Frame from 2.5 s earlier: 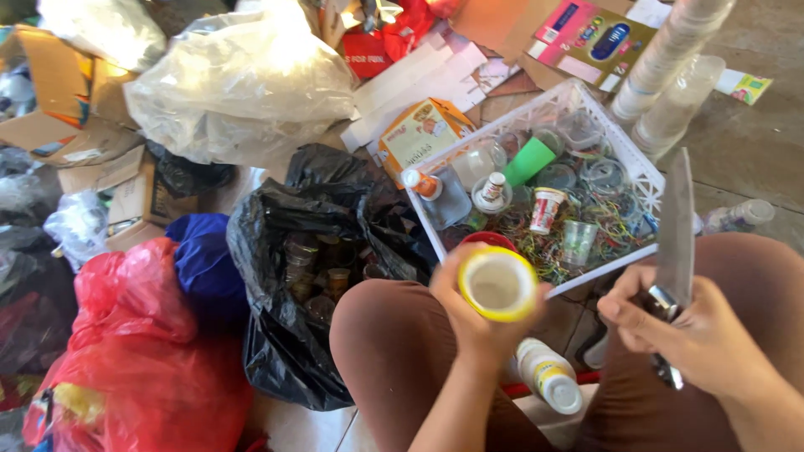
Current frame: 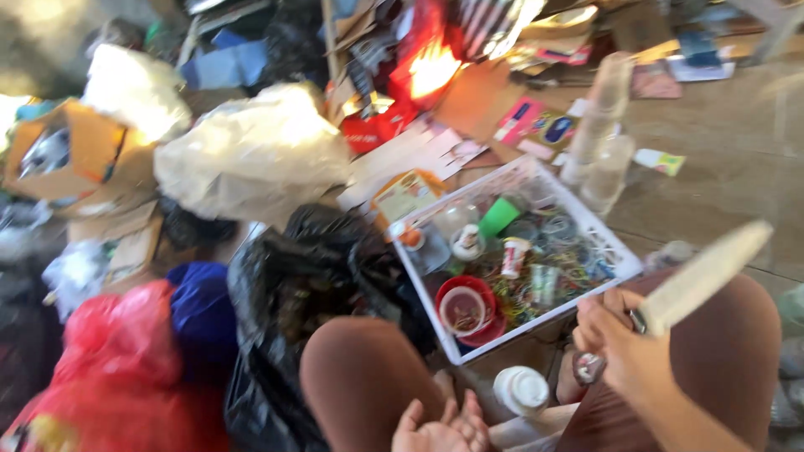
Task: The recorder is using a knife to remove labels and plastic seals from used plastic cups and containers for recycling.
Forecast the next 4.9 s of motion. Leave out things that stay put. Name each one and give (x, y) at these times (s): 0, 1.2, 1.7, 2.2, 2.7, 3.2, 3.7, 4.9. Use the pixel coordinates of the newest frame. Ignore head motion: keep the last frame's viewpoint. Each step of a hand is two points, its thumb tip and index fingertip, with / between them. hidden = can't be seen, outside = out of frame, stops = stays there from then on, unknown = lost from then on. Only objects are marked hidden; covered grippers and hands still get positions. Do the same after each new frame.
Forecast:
kitchen knife: (672, 299) hidden hidden (772, 319) (782, 350) hidden hidden outside
left hand: (409, 407)/(442, 399) (426, 420)/(422, 411) (401, 373)/(392, 363) (396, 369)/(389, 351) (444, 242)/(453, 238) (515, 271)/(515, 271) (495, 288)/(494, 292) (508, 302)/(501, 286)

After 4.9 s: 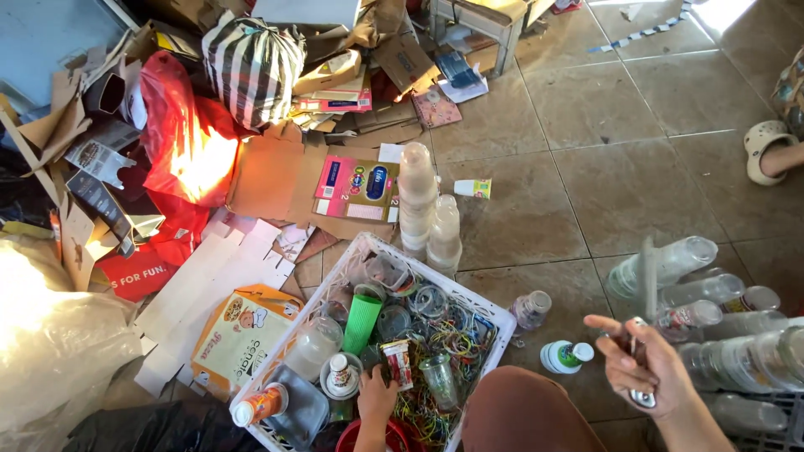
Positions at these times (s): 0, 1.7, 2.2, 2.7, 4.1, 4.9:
kitchen knife: (646, 320) outside hidden hidden (387, 405) (393, 427)
yellow-rimmed plastic cup: hidden hidden hidden hidden (404, 448) outside
white cup with red-orange label: (397, 364) (380, 428) outside outside hidden hidden
left hand: (394, 382)/(379, 366) (364, 422)/(345, 436) outside outside outside/(378, 442) outside/(383, 444)
right hand: (631, 324)/(592, 320) outside unknown

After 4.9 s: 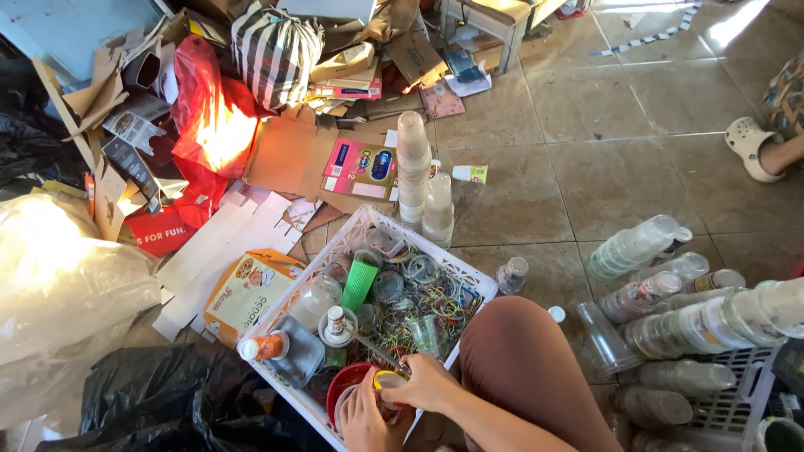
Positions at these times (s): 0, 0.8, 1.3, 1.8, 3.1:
kitchen knife: (382, 355) (381, 352) (377, 363) (380, 343) (410, 342)
yellow-rimmed plastic cup: (391, 388) (389, 391) (387, 390) (385, 373) (375, 350)
left hand: (409, 403)/(372, 370) (407, 404)/(359, 374) (407, 404)/(351, 372) (406, 399)/(348, 372) (368, 392)/(345, 377)
right hand: (384, 393)/(406, 370) (390, 387)/(404, 370) (386, 413)/(399, 377) (382, 393)/(394, 355) (384, 376)/(390, 324)

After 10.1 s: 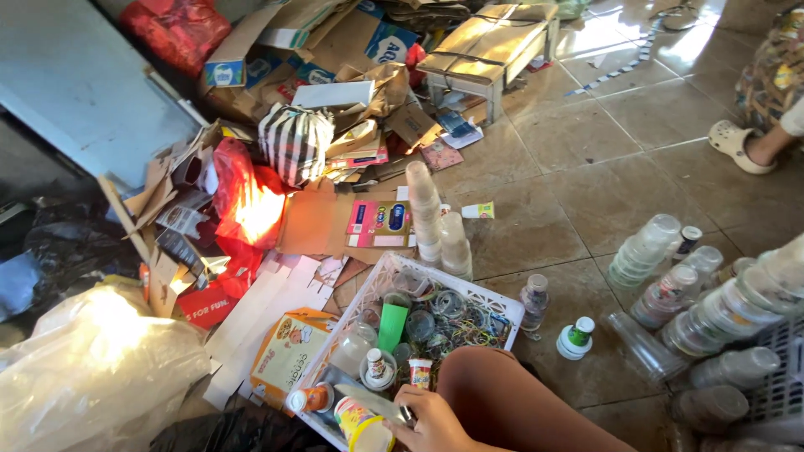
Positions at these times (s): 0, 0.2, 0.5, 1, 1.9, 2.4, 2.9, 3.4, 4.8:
kitchen knife: (383, 407) (383, 413) (402, 403) (415, 382) (402, 451) (394, 448) (380, 443) (389, 443) outside
yellow-rimmed plastic cup: hidden hidden (349, 439) (372, 438) outside (351, 449) outside (349, 447) (357, 449)
right hand: (386, 426)/(401, 421) (386, 436)/(402, 431) (392, 439)/(395, 424) (422, 421)/(435, 405) outside outside outside (398, 446)/(387, 450) outside

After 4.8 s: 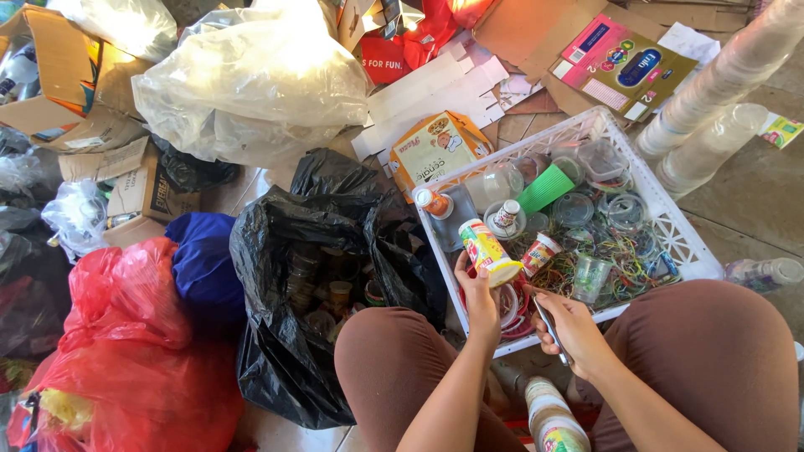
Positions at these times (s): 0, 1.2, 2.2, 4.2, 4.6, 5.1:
kitchen knife: (544, 320) (550, 303) (537, 282) hidden (507, 262) (534, 285)
yellow-rimmed plastic cup: (487, 252) (509, 256) (489, 250) hidden (480, 256) (492, 261)
left hand: (484, 272)/(466, 253) (506, 281)/(474, 249) (494, 278)/(455, 246) unknown
right hand: (543, 296)/(526, 292) (554, 289)/(540, 295) (554, 300)/(541, 284) unknown

